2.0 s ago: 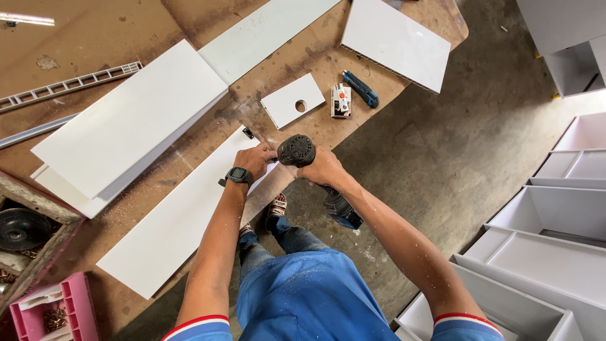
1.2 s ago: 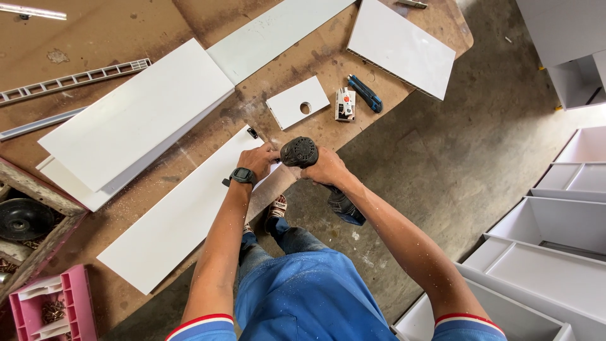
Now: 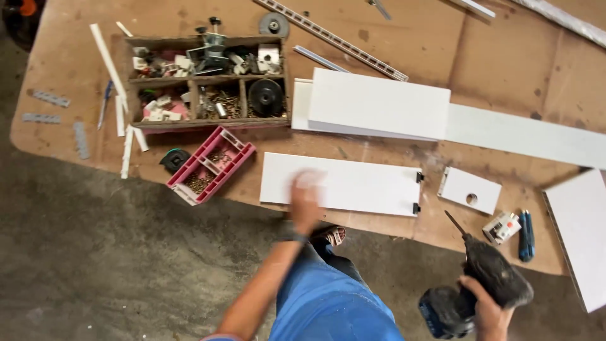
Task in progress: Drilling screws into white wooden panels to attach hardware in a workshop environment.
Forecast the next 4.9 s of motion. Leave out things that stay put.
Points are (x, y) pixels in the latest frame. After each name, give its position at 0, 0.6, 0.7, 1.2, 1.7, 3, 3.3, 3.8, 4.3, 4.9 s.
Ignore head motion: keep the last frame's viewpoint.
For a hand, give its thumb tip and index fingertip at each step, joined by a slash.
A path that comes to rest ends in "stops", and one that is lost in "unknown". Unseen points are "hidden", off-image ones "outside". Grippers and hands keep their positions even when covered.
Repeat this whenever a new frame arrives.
black cordless drill: (483, 282) (406, 276) (407, 277) (415, 303) (431, 318) (472, 254) (466, 249) (460, 247) (460, 246) (468, 234)
left hand: (313, 187)/(321, 173) (218, 157)/(215, 155) (221, 159)/(220, 157) (285, 178)/(283, 181) (397, 220)/(397, 230) (421, 230)/(418, 218) (421, 229)/(417, 218) (421, 228)/(418, 217) (422, 228)/(418, 217) (412, 209)/(429, 186)
right hand: (460, 278)/(468, 262) (390, 273)/(409, 253) (388, 276)/(415, 251) (397, 299)/(430, 273) (412, 311)/(445, 287) (458, 254)/(462, 251) (452, 249)/(459, 248) (449, 249)/(456, 246) (450, 250)/(455, 251) (453, 233)/(456, 228)

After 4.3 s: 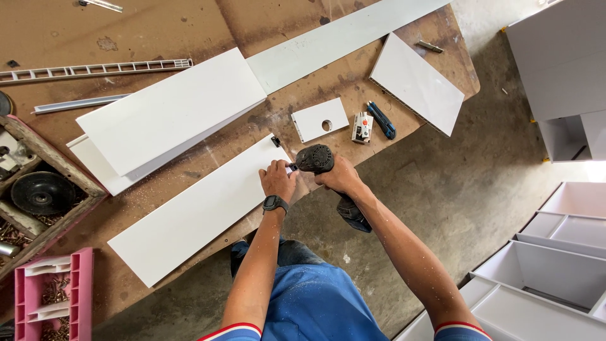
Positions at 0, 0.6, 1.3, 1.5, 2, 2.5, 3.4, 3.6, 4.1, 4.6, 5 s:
black cordless drill: (323, 170) (319, 158) (307, 168) (319, 152) (310, 152) (309, 149) (321, 155) (310, 150) (308, 149) (310, 158) (298, 204)
left hand: (296, 172)/(286, 166) (275, 166)/(272, 136) (275, 162)/(277, 137) (275, 162)/(275, 136) (274, 160)/(275, 135) (273, 160)/(275, 135) (255, 152)/(258, 154) (264, 152)/(261, 147) (275, 152)/(265, 141) (233, 164)/(234, 157) outside
right hand: (318, 179)/(323, 175) (309, 166)/(309, 159) (305, 175)/(304, 145) (306, 160)/(311, 152) (299, 161)/(303, 158) (300, 159)/(304, 156) (308, 165)/(305, 156) (299, 158)/(299, 152) (297, 158)/(297, 151) (302, 169)/(298, 158) (290, 219)/(285, 204)

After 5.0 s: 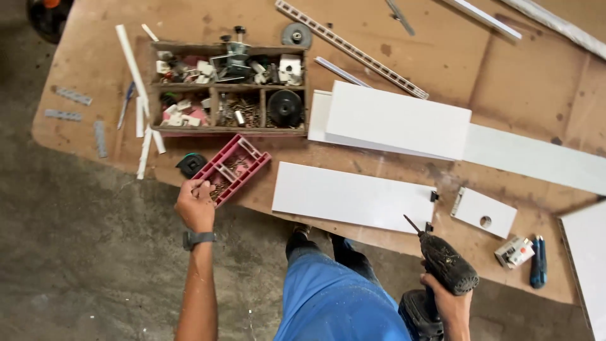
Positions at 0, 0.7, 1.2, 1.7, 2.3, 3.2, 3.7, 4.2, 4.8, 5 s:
black cordless drill: (442, 273) (398, 274) (383, 272) (397, 288) (449, 316) (463, 294) (473, 254) (471, 236) (471, 221) (472, 219)
left hand: (211, 182)/(209, 180) (236, 161)/(240, 160) (232, 162)/(241, 158) (235, 165)/(236, 154) (360, 192)/(361, 205) (436, 202)/(434, 209) (441, 193)/(424, 200) stops
right hand: (424, 277)/(428, 262) (382, 282)/(390, 268) (370, 278)/(380, 268) (381, 287)/(412, 259) (430, 310)/(465, 287) (451, 290)/(481, 271) (462, 249)/(466, 243) (461, 233)/(464, 232) (461, 222)/(464, 221) (460, 222)/(464, 220)

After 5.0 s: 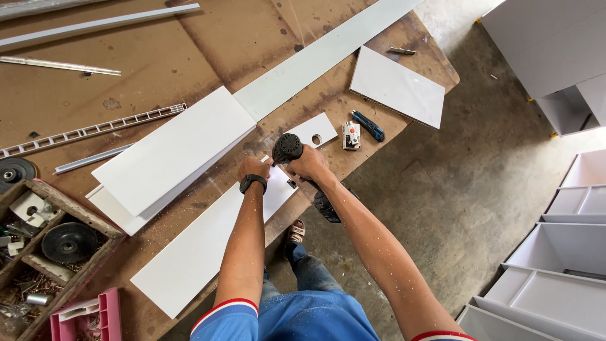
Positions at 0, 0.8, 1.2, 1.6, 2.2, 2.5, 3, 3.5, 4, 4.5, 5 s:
black cordless drill: (296, 159) (298, 162) (302, 155) (322, 215) (308, 246) (301, 248) (310, 258) (320, 261) (328, 203) (307, 162) (306, 159)
left hand: (271, 159)/(267, 172) (272, 158)/(262, 168) (253, 190)/(237, 178) outside (88, 338)/(75, 328) (81, 329)/(84, 324) (84, 326)/(92, 315) (75, 330)/(76, 333) (62, 332)/(64, 333) (246, 205)/(247, 199) (270, 179)/(267, 162)
right hand: (292, 170)/(294, 165) (292, 169)/(296, 164) (296, 167)/(291, 156) (314, 224)/(311, 198) (301, 254)/(295, 235) (293, 258)/(287, 239) (300, 269)/(302, 229) (310, 272)/(312, 235) (317, 207)/(317, 192) (295, 165)/(295, 162) (294, 166)/(295, 158)

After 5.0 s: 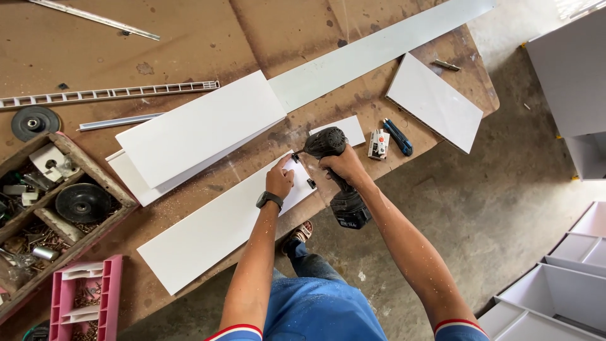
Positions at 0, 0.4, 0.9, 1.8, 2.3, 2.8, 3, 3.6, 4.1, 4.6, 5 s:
black cordless drill: (333, 158) (330, 158) (324, 158) (325, 156) (325, 157) (326, 157) (334, 160) (352, 200) (341, 212) (347, 230) (352, 226)
left hand: (290, 171)/(290, 154) (289, 173)/(291, 153) (288, 174)/(290, 151) (288, 175)/(290, 153) (288, 174)/(291, 153) (287, 173)/(289, 153) (283, 166)/(281, 149) (179, 213)/(188, 218) (68, 321)/(62, 339) (250, 204)/(252, 197) (282, 180)/(290, 177)
right hand: (320, 163)/(322, 155) (319, 163)/(321, 157) (317, 164)/(321, 159) (321, 166)/(330, 162) (315, 165)/(319, 165) (316, 165)/(320, 163) (321, 167)/(323, 163) (345, 209)/(339, 199) (334, 221)/(329, 208) (332, 239)/(335, 220) (340, 230)/(342, 218)

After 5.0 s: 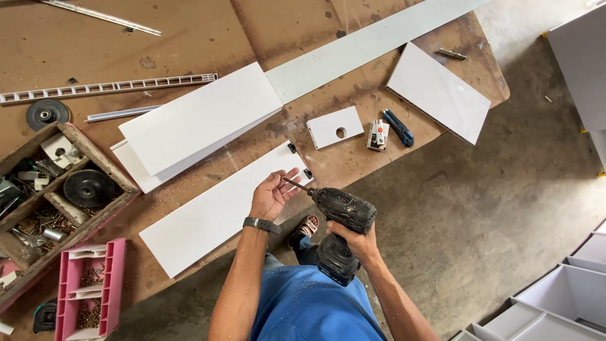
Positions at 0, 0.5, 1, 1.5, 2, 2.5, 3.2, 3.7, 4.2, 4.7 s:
black cordless drill: (343, 221) (340, 215) (347, 172) (329, 147) (319, 147) (319, 146) (314, 131) (319, 208) (287, 239) (287, 242)
left hand: (277, 174)/(284, 171) (280, 173)/(287, 176) (296, 159)/(288, 152) (298, 158)/(290, 145) (298, 158)/(291, 145) (297, 158)/(290, 145) (279, 173)/(268, 153) (85, 318)/(76, 314) (97, 320)/(87, 309) (97, 268)/(104, 262)
right hand: (330, 224)/(332, 213) (329, 219)/(330, 208) (335, 178)/(337, 162) (318, 153)/(321, 148) (314, 154)/(319, 144) (314, 155)/(319, 145) (311, 143)/(311, 133) (308, 211)/(307, 189) (276, 252)/(275, 224) (279, 256)/(276, 247)

